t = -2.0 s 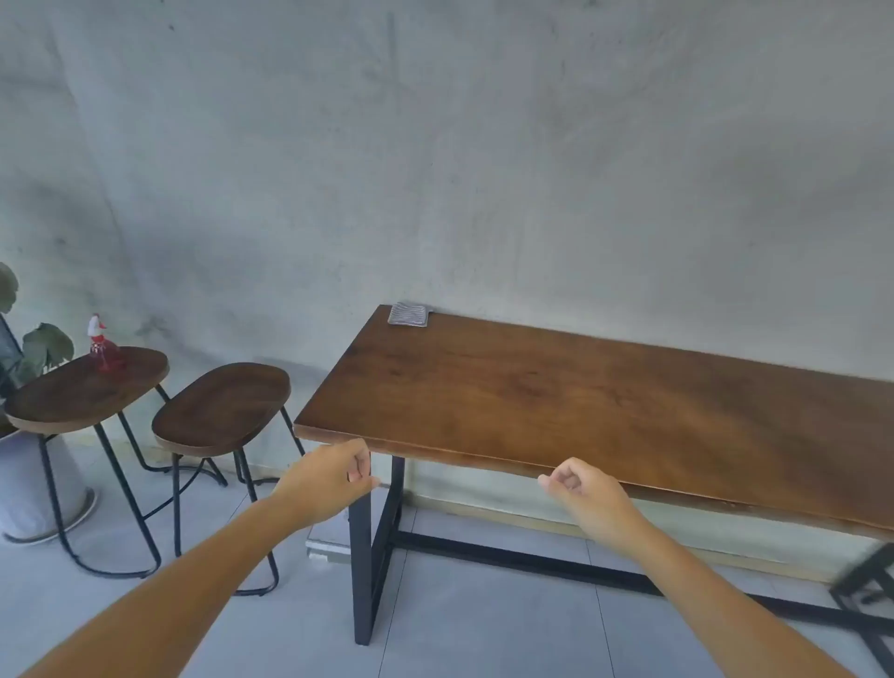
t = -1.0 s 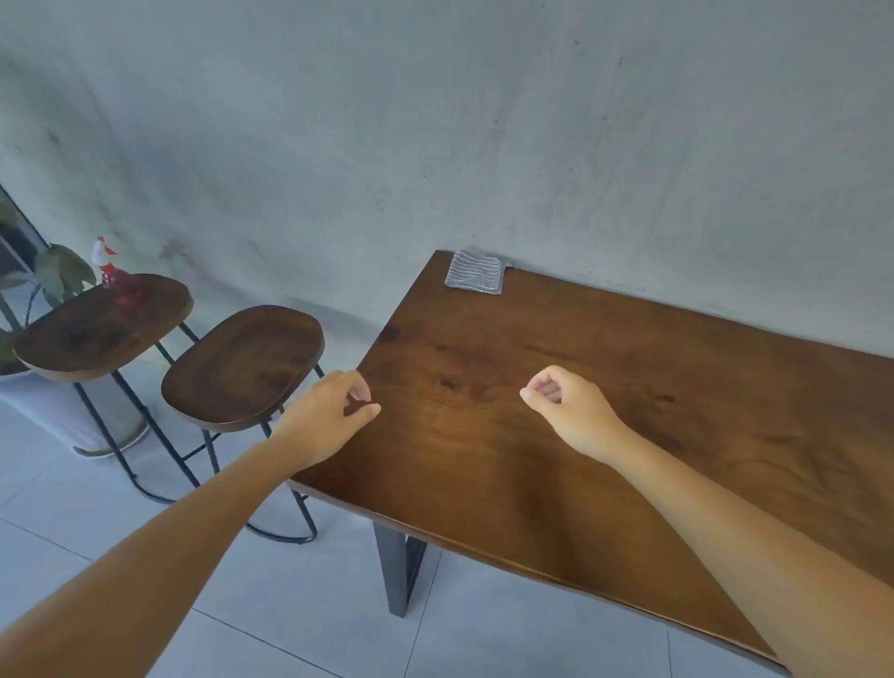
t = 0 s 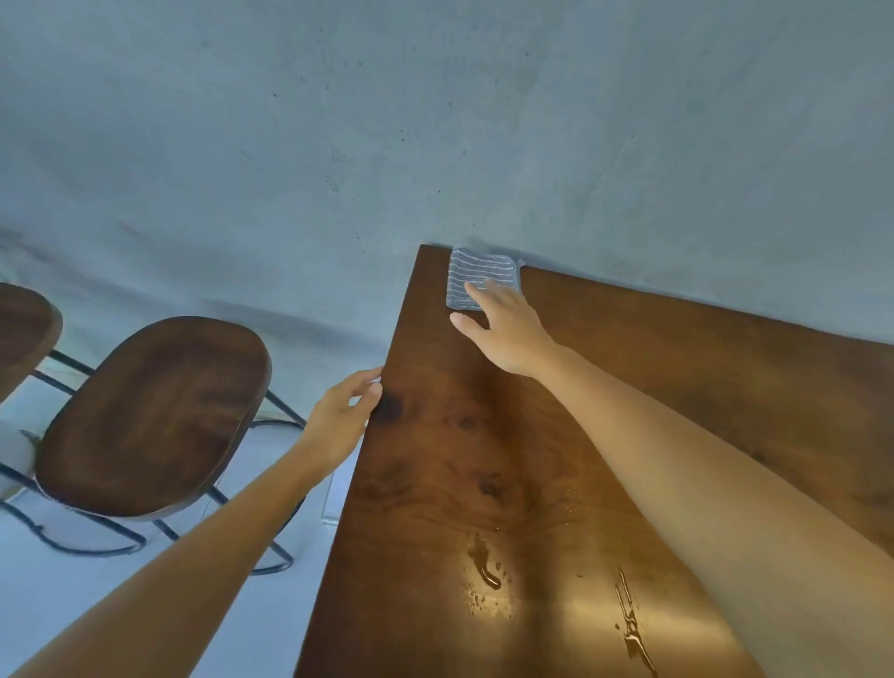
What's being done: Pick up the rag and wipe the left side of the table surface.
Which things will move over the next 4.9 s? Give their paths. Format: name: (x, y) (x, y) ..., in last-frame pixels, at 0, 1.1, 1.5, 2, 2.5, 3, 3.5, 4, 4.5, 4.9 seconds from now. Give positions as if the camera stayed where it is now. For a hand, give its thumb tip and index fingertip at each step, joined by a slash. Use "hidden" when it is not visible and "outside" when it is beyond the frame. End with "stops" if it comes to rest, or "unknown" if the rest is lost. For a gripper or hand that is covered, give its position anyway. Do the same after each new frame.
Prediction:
gray striped rag: (483, 278) (444, 298) (444, 304) (442, 340) (445, 347) (406, 482) (436, 421) (368, 656) (386, 635) (487, 619)
left hand: (376, 379)/(388, 366) (382, 384)/(389, 363) (382, 384)/(387, 363) (353, 374)/(376, 391) (349, 388)/(354, 401) (328, 395)/(331, 398) (327, 404)/(329, 401) (401, 410)/(401, 377) (417, 403)/(404, 378) (414, 409)/(406, 373)
right hand: (455, 314)/(468, 284) (414, 311)/(408, 288) (418, 315)/(413, 287) (407, 360)/(406, 320) (416, 365)/(408, 328) (364, 523)/(351, 463) (391, 448)/(389, 396) outside/(295, 658) outside/(321, 611) outside/(435, 605)

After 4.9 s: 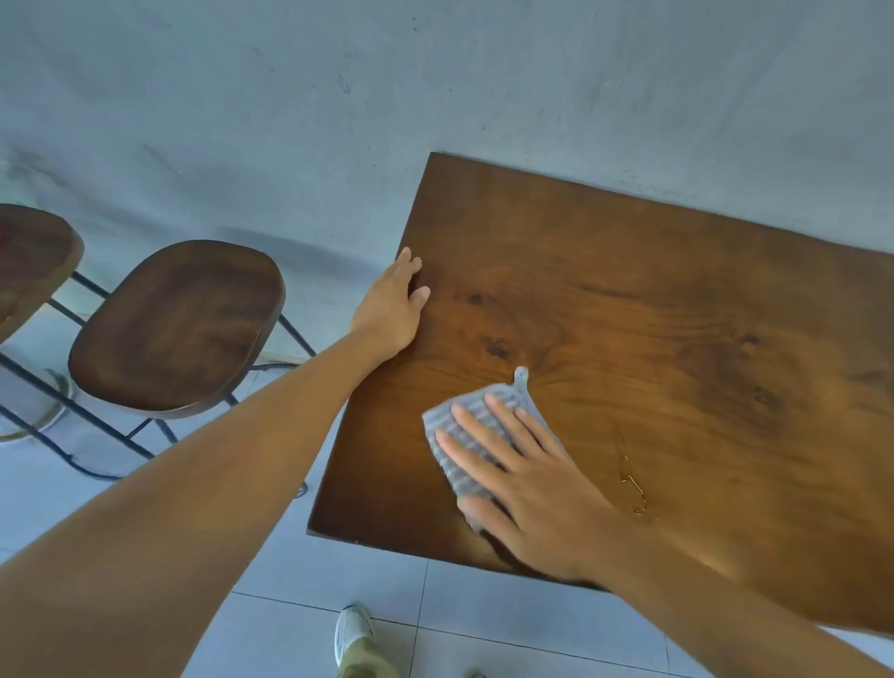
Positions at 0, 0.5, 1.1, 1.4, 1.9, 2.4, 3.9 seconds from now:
gray striped rag: (493, 447) (508, 416) (518, 262) (504, 282) (498, 220) (508, 228) (590, 219)
right hand: (464, 493)/(447, 429) (470, 457)/(459, 394) (492, 271)/(486, 241) (478, 298)/(472, 260) (483, 234)/(470, 204) (486, 244)/(472, 213) (560, 228)/(558, 204)

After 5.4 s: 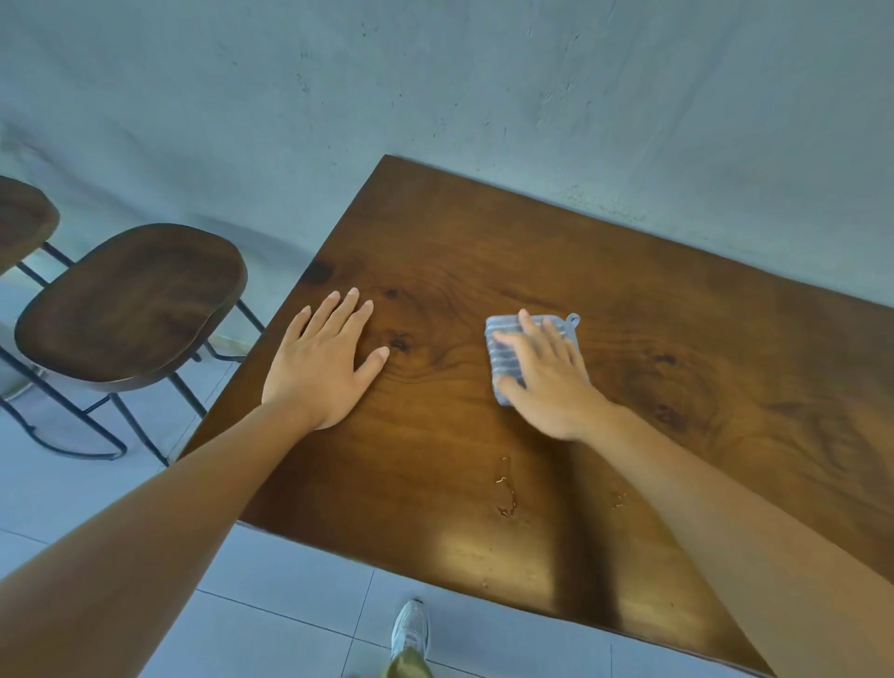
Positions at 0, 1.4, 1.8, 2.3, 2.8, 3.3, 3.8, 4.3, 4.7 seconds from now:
gray striped rag: (534, 358) (521, 554) (610, 441) (585, 533) (590, 354) (589, 403) (583, 292) (588, 280) (584, 250)
left hand: (386, 343)/(368, 295) (387, 346)/(368, 300) (389, 342)/(370, 301) (486, 339)/(466, 293) (484, 334)/(467, 288) (482, 334)/(467, 287) (480, 331)/(469, 287) stops
right hand: (500, 372)/(495, 332) (475, 587)/(470, 515) (563, 435)/(576, 391) (542, 559)/(534, 489) (549, 350)/(559, 317) (557, 424)/(543, 374) (549, 293)/(549, 263) (569, 297)/(550, 265) (558, 251)/(554, 227)

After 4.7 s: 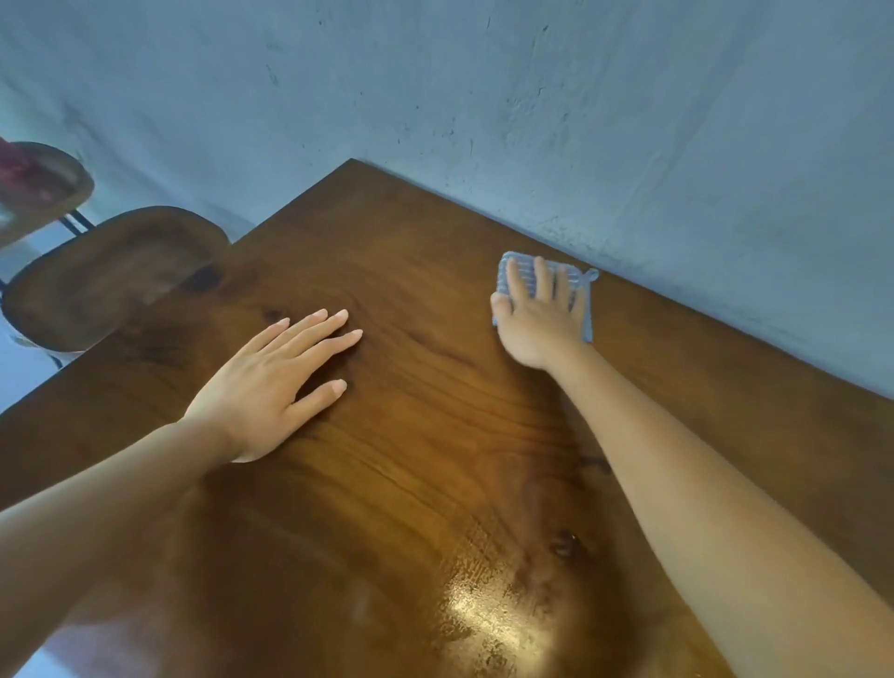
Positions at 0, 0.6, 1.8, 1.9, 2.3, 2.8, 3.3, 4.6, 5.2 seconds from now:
gray striped rag: (542, 296) (622, 297) (584, 495) (583, 527) (660, 428) (553, 638) (624, 556) outside outside
left hand: (342, 376)/(358, 325) (343, 375)/(359, 328) (339, 377)/(356, 329) (341, 378)/(356, 330) (343, 378)/(351, 324) (386, 552)/(388, 457) (373, 544)/(392, 459) (374, 534)/(391, 461) (398, 526)/(398, 459)
right hand: (503, 292)/(513, 263) (593, 300)/(588, 270) (525, 508)/(538, 437) (530, 553)/(533, 473) (609, 418)/(624, 378) outside/(495, 576) (565, 540)/(593, 482) outside outside

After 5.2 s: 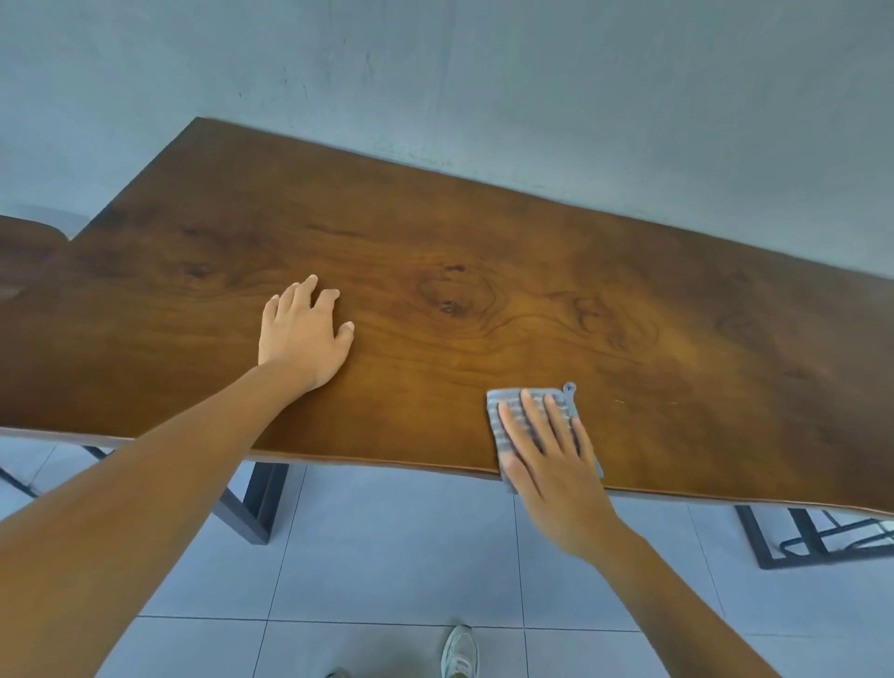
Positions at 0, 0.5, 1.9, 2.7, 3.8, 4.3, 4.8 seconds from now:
gray striped rag: (541, 436) (549, 338) (534, 272) (541, 208) (589, 243) (611, 253) (616, 319)
left hand: (348, 319)/(332, 290) (451, 306)/(433, 276) (469, 306)/(449, 276) (472, 304)/(454, 274) (472, 303)/(452, 274) (465, 310)/(450, 280) (464, 309)/(446, 282)
right hand: (515, 446)/(509, 414) (522, 340)/(520, 311) (514, 279)/(504, 254) (521, 209)/(517, 195) (566, 244)/(563, 226) (599, 255)/(587, 239) (592, 324)/(585, 297)

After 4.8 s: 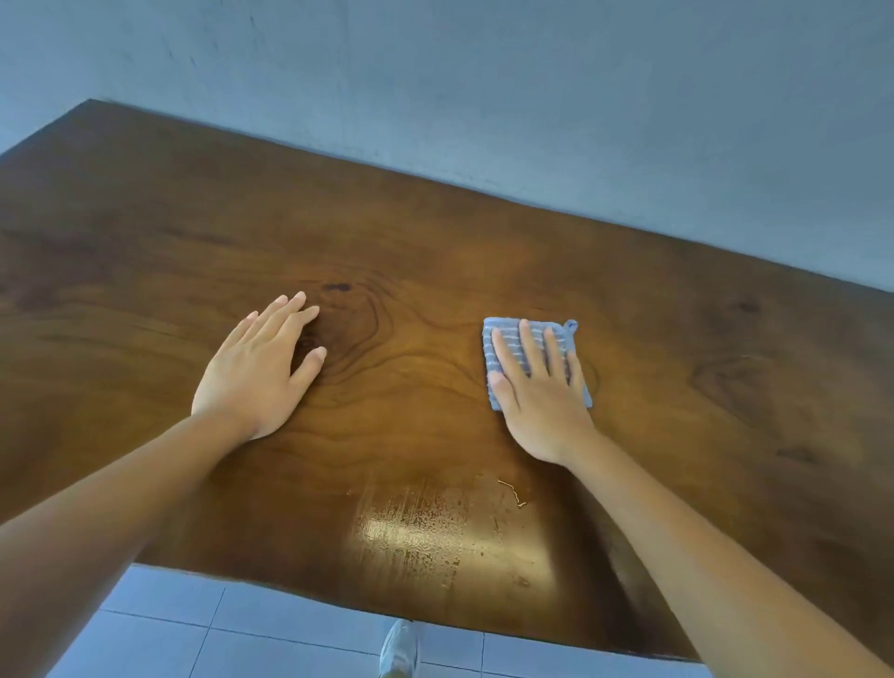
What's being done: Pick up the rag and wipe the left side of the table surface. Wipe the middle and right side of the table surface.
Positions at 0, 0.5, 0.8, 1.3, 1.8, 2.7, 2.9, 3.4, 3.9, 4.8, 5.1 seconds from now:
gray striped rag: (535, 363) (568, 344) (557, 355) (536, 528) (543, 490) (636, 566) (631, 609) (671, 396) (629, 517) (636, 395) (616, 315)
left hand: (318, 343)/(310, 305) (317, 346)/(312, 305) (360, 374)/(342, 330) (395, 440)/(377, 382) (397, 445)/(381, 385) (397, 439)/(382, 386) (401, 433)/(384, 386) (447, 419)/(423, 378) (515, 355)/(489, 310) (510, 357)/(487, 316) (510, 357)/(486, 316)
right hand: (499, 369)/(501, 329) (537, 346)/(535, 313) (518, 349)/(533, 319) (505, 559)/(487, 489) (494, 485)/(510, 430) (593, 569)/(596, 504) (591, 638)/(580, 562) (635, 388)/(641, 355) (603, 551)/(574, 488) (613, 424)/(587, 379) (599, 334)/(578, 300)

